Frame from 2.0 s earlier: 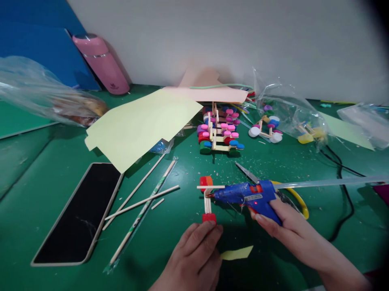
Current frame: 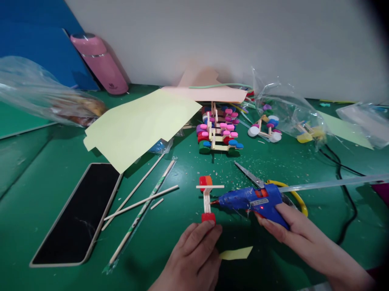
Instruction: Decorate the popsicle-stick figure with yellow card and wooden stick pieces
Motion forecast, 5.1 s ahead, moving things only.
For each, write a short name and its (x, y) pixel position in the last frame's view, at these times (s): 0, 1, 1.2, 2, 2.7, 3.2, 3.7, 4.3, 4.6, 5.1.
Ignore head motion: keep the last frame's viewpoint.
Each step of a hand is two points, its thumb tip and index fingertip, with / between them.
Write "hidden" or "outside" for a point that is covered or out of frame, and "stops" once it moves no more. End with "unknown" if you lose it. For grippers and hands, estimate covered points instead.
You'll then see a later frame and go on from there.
blue hot glue gun: (257, 201) (255, 201) (256, 207) (254, 202) (257, 202) (267, 207) (268, 205) (262, 206) (256, 205) (258, 206)
right hand: (262, 220)/(260, 225) (263, 222)/(260, 221) (264, 227)/(259, 224) (256, 221)/(253, 223) (260, 223)/(257, 225) (262, 226)/(250, 210) (260, 226)/(253, 217) (261, 224)/(253, 219) (257, 225)/(251, 220) (258, 226)/(251, 219)

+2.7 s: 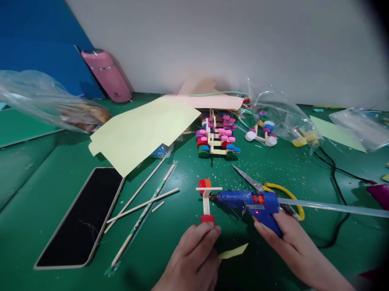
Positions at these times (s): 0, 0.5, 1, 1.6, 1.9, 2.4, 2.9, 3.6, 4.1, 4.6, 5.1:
blue hot glue gun: (254, 204) (263, 207) (264, 206) (259, 207) (253, 206) (255, 207) (248, 210) (249, 209) (268, 209) (260, 208) (254, 207)
right hand: (257, 223)/(255, 226) (259, 226)/(247, 211) (257, 227)/(251, 219) (258, 225)/(251, 220) (255, 226)/(249, 221) (255, 227)/(249, 220) (250, 230)/(246, 224) (251, 228)/(247, 221) (262, 225)/(255, 220) (259, 225)/(251, 221) (254, 226)/(247, 216)

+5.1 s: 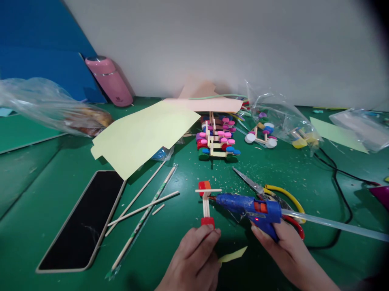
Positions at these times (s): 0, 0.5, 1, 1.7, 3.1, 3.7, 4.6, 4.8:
blue hot glue gun: (254, 209) (255, 210) (266, 210) (251, 211) (250, 210) (270, 197) (283, 172) (278, 173)
narrow yellow card strip: (233, 255) (233, 256) (233, 255) (233, 255) (233, 255) (234, 256) (190, 215) (197, 208)
left hand: (214, 257)/(222, 255) (215, 257)/(222, 253) (215, 258)/(223, 249) (214, 257)/(222, 251) (215, 257)/(222, 253) (212, 258)/(223, 247) (195, 227)/(196, 246) (201, 219)/(200, 237)
right hand: (255, 229)/(248, 219) (256, 227)/(249, 222) (262, 227)/(254, 222) (251, 231)/(244, 222) (251, 227)/(244, 222) (270, 218)/(269, 221) (290, 178)/(294, 175) (277, 184)/(276, 177)

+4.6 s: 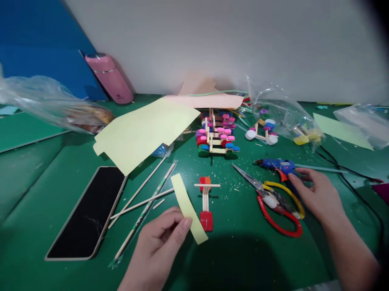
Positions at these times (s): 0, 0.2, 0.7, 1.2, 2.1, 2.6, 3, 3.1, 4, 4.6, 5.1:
narrow yellow card strip: (188, 209) (195, 202) (206, 193) (205, 191) (206, 195) stops
left hand: (193, 220)/(194, 238) (198, 213)/(197, 230) (204, 199)/(203, 215) (204, 195)/(201, 206) (206, 193)/(206, 205) stops
right hand: (289, 175)/(294, 172) (276, 180)/(274, 173) (208, 187)/(210, 190) (207, 187)/(208, 187) (211, 188)/(207, 189) (210, 187)/(207, 187) (210, 186)/(206, 185) (209, 186)/(206, 185) (209, 187)/(206, 187) (211, 191)/(208, 189) (215, 194)/(211, 180)

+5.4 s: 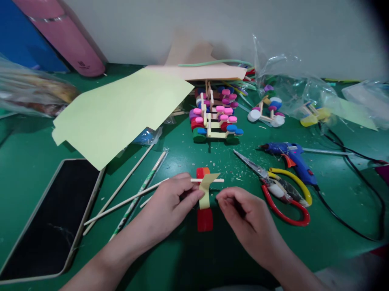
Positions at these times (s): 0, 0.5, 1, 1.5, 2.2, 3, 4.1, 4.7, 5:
left hand: (203, 189)/(201, 204) (203, 190)/(202, 204) (204, 238)/(203, 220) (204, 235)/(211, 215) (205, 231)/(211, 215) (206, 226)/(210, 212) (206, 227)/(208, 205) (207, 228)/(214, 202) (209, 229)/(213, 206)
right hand: (224, 203)/(220, 205) (213, 203)/(215, 214) (213, 204)/(216, 217) (214, 204)/(218, 217) (219, 199)/(220, 212) (217, 205)/(221, 216) (214, 197)/(218, 211) (214, 197)/(218, 207) (210, 196)/(215, 180)

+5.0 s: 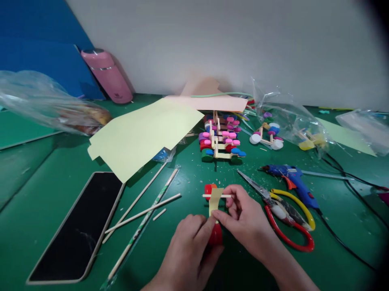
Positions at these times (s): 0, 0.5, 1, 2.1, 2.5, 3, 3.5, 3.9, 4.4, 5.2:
left hand: (216, 245)/(221, 223) (216, 247)/(221, 220) (215, 244)/(220, 223) (217, 246)/(219, 221) (205, 220)/(214, 208) (204, 217)/(212, 206) (204, 214)/(212, 205) (205, 215)/(213, 205) (208, 217)/(215, 207) (215, 237)/(217, 205)
right hand: (218, 212)/(222, 197) (214, 207)/(214, 188) (213, 204)/(211, 189) (218, 204)/(212, 184) (221, 202)/(214, 181) (218, 200)/(212, 178) (218, 199)/(211, 179) (220, 199)/(211, 179) (221, 201)/(213, 181) (224, 223)/(210, 216)

